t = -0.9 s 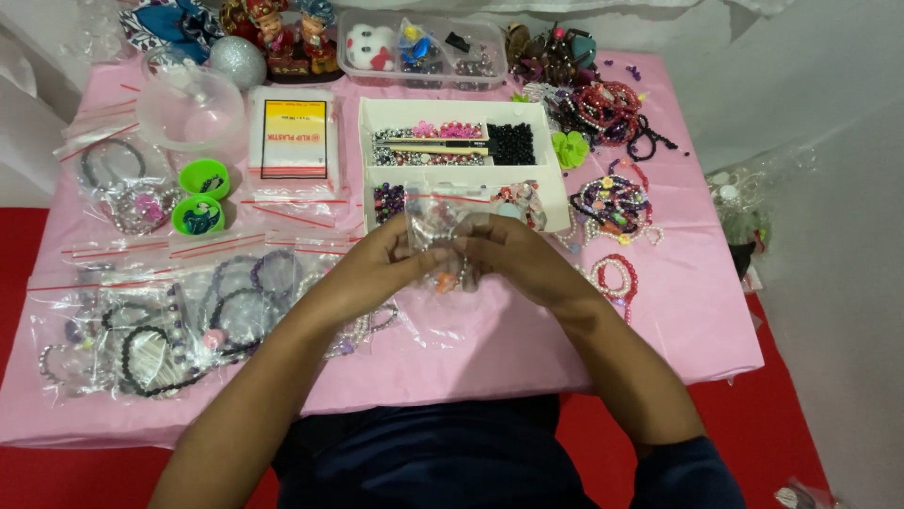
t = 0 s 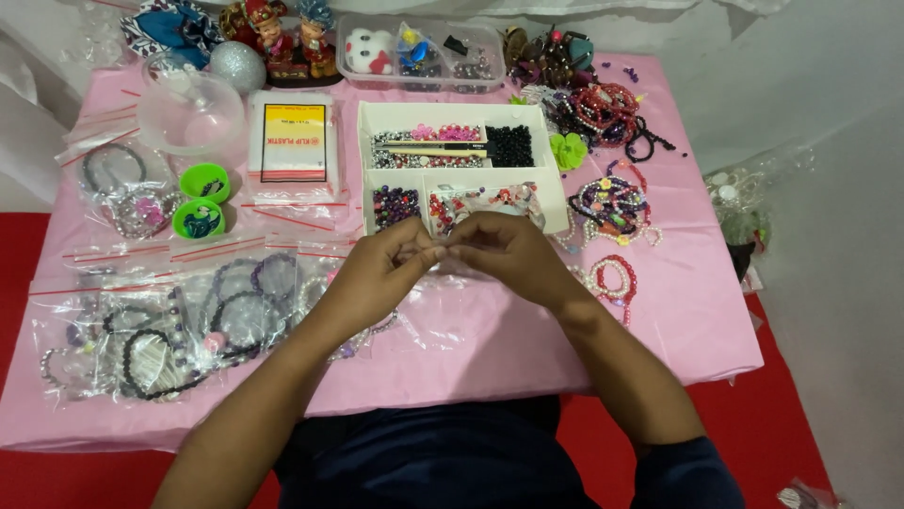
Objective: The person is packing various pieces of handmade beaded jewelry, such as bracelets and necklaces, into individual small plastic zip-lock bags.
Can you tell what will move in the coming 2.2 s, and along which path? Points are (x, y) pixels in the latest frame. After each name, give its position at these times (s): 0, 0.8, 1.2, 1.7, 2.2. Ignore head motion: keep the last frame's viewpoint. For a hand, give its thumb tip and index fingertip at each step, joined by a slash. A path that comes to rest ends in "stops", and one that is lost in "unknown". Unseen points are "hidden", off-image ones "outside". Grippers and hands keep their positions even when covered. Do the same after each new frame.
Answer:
clear zip-lock bag with beaded bracelet: (442, 257) (446, 251) (446, 251) (434, 252) (449, 229)
left hand: (438, 256)/(431, 261) (413, 235)/(409, 240) (410, 226)/(406, 234) (396, 214)/(394, 219) (437, 245)/(436, 236)
right hand: (452, 253)/(446, 246) (475, 242)/(472, 240) (480, 235)/(477, 232) (453, 259)/(442, 249) (462, 229)/(462, 226)

